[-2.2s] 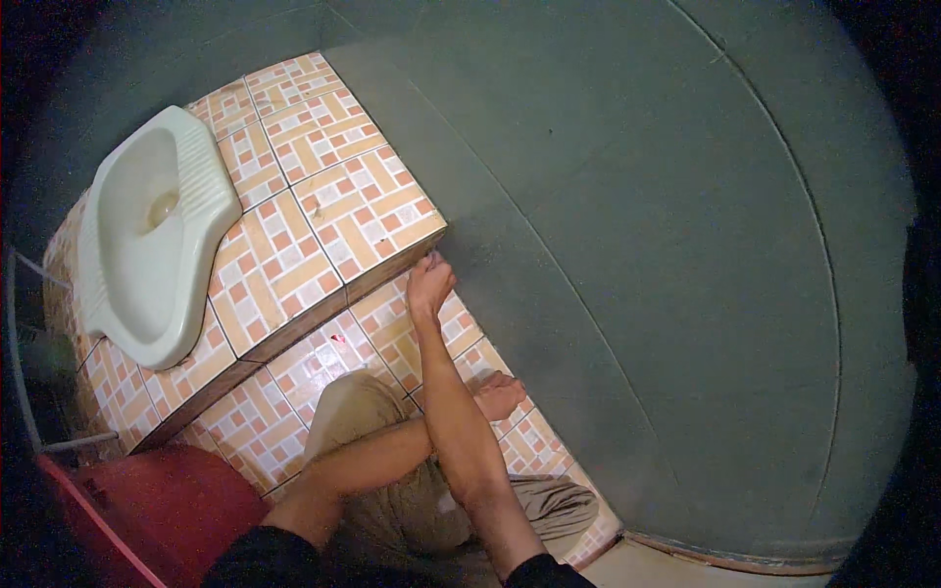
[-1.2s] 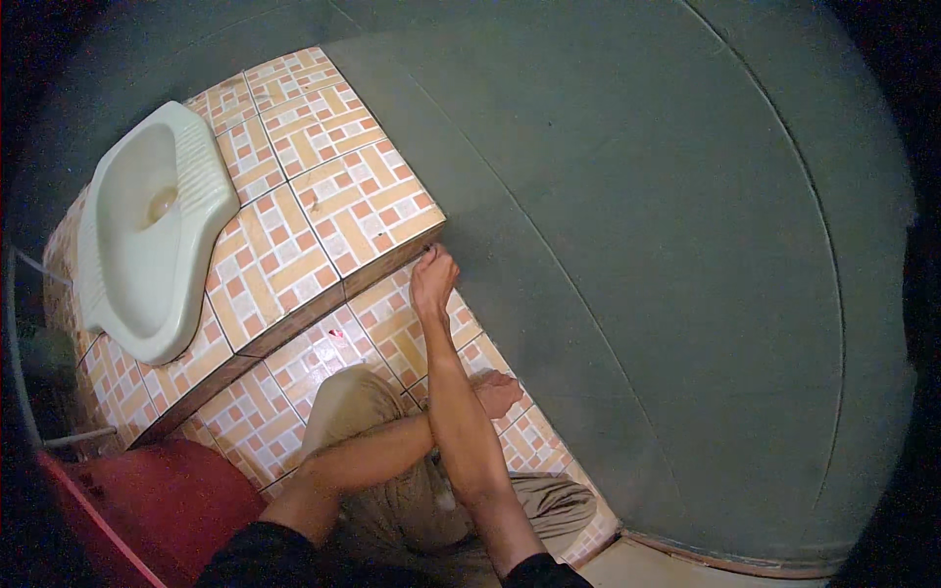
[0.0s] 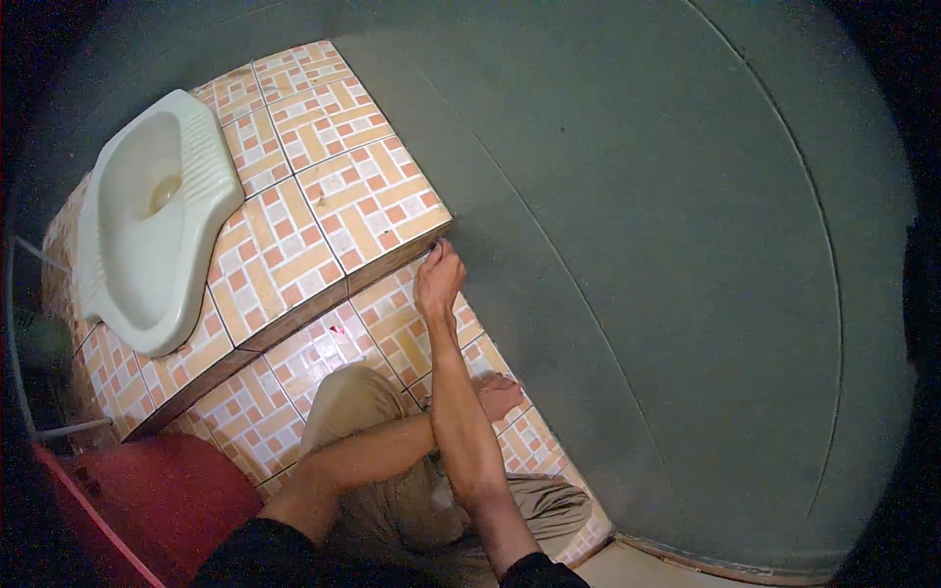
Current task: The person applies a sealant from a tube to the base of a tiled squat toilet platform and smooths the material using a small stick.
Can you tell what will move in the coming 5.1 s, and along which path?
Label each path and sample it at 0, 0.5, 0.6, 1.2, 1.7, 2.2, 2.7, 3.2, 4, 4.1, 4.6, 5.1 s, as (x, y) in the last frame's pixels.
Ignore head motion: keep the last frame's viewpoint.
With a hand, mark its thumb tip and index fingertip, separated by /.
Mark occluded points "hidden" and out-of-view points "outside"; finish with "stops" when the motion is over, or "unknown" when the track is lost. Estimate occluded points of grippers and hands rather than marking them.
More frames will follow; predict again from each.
small grey sealant tube: (438, 245) (430, 242) (445, 250) (438, 244) (436, 248) (435, 245) (409, 235) (432, 244) (424, 244) stops

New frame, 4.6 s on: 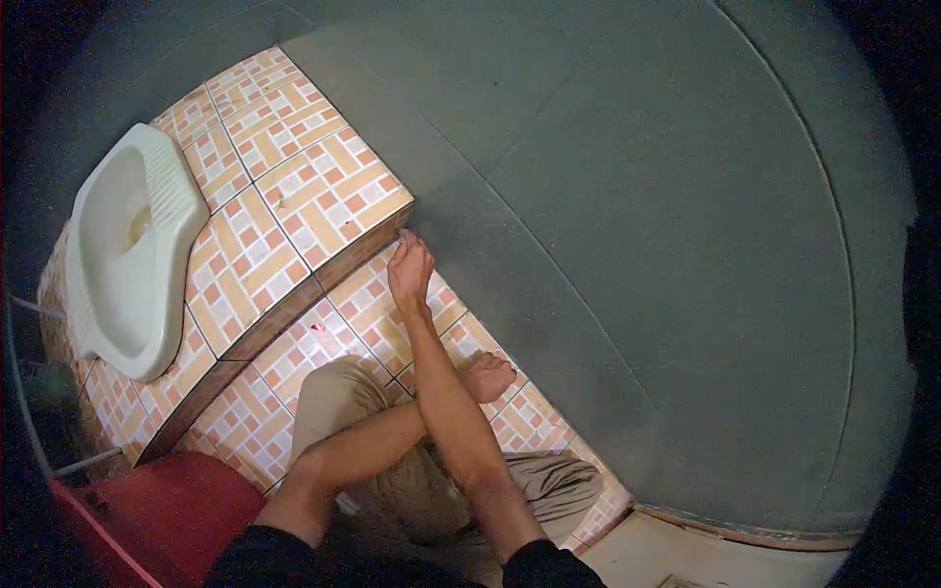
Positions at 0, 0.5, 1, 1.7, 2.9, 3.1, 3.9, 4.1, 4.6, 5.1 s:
small grey sealant tube: (400, 234) (403, 232) (409, 236) (413, 237) (414, 234) (426, 236) (418, 234) (419, 236) (421, 239) (415, 232)
right hand: (415, 249)/(414, 236) (407, 241)/(406, 231) (410, 240)/(410, 233) (416, 234)/(421, 223) (411, 229)/(413, 223) (417, 231)/(418, 223) (410, 234)/(412, 224) (421, 238)/(425, 223) (416, 244)/(418, 231) (412, 247)/(414, 227)

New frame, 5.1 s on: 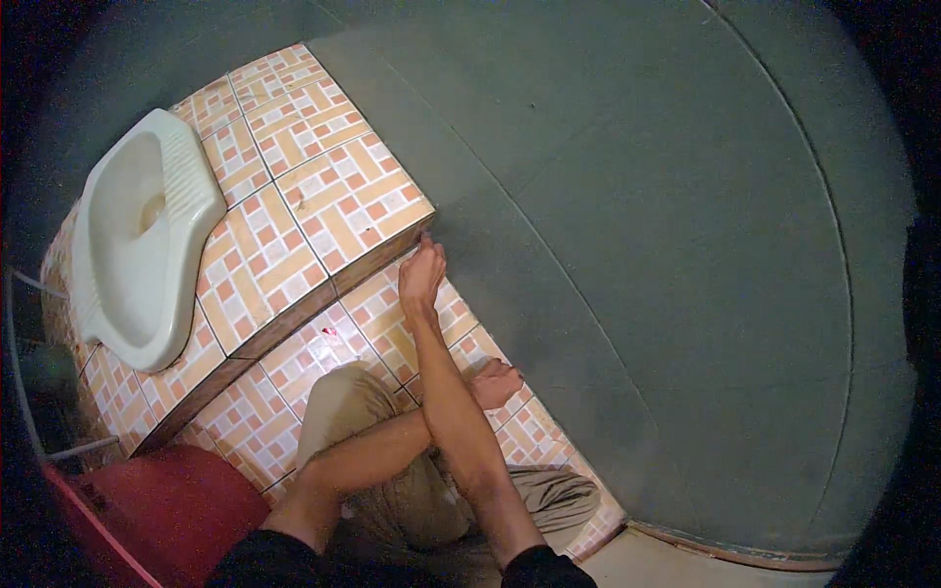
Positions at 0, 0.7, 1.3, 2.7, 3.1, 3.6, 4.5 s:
small grey sealant tube: (423, 240) (406, 235) (416, 245) (419, 241) (419, 242) (395, 258) (412, 253)
right hand: (420, 254)/(423, 234) (412, 247)/(414, 232) (419, 255)/(421, 236) (417, 245)/(407, 247) (413, 242)/(404, 244) (400, 252)/(391, 268) (416, 251)/(415, 255)

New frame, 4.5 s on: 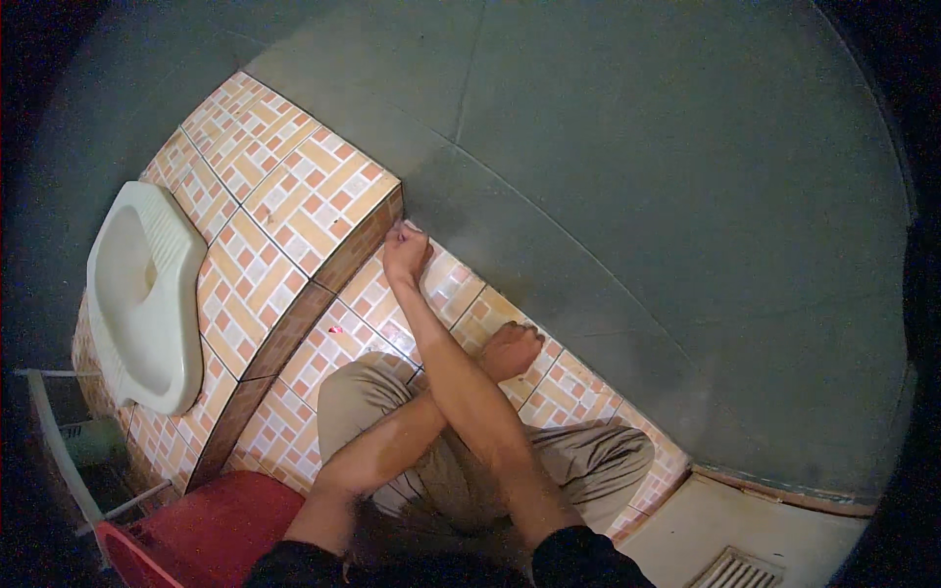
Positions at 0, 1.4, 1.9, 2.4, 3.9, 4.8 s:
right hand: (401, 226)/(403, 230) (389, 234)/(390, 229) (397, 228)/(398, 225) (391, 225)/(391, 218) (405, 229)/(403, 217) (401, 228)/(400, 210)

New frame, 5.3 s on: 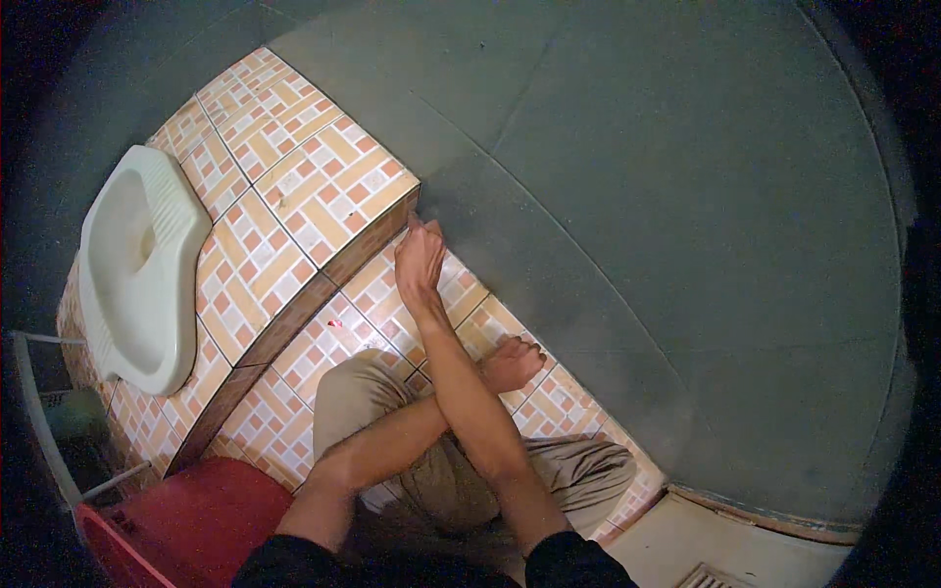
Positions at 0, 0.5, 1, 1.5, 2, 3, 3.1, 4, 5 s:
right hand: (416, 234)/(418, 214) (417, 229)/(420, 215) (417, 228)/(419, 215) (414, 228)/(416, 214) (413, 228)/(416, 213) (414, 222)/(418, 204) (413, 222)/(417, 203) (409, 219)/(415, 199) (411, 214)/(418, 197)

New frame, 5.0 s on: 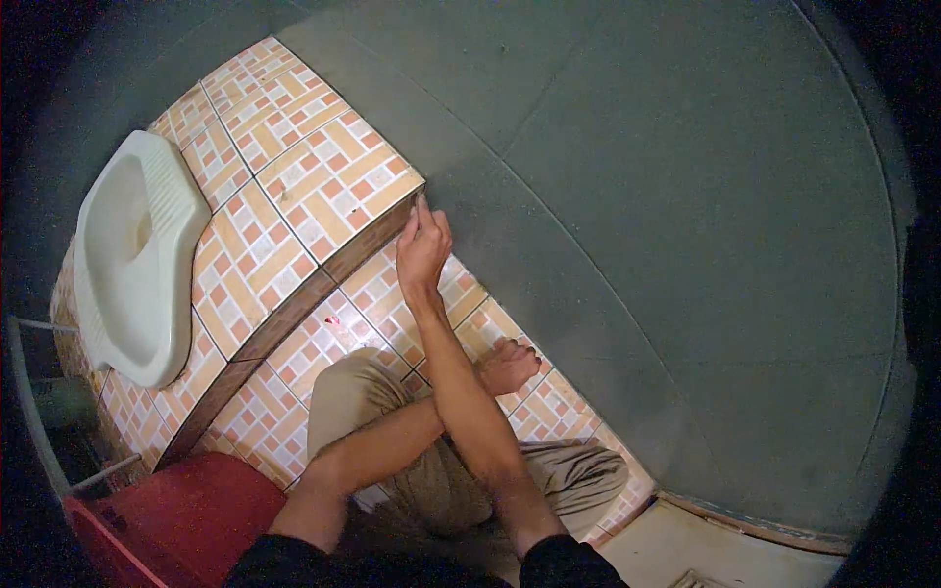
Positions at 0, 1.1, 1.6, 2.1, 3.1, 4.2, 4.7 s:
small grey sealant tube: (419, 204) (416, 202) (416, 213) (415, 222) (421, 219) (420, 220) (419, 228)
right hand: (413, 214)/(421, 197) (415, 211)/(424, 193) (414, 215)/(420, 204) (416, 219)/(420, 213) (414, 217)/(419, 210) (418, 223)/(420, 226) (418, 223)/(412, 229)

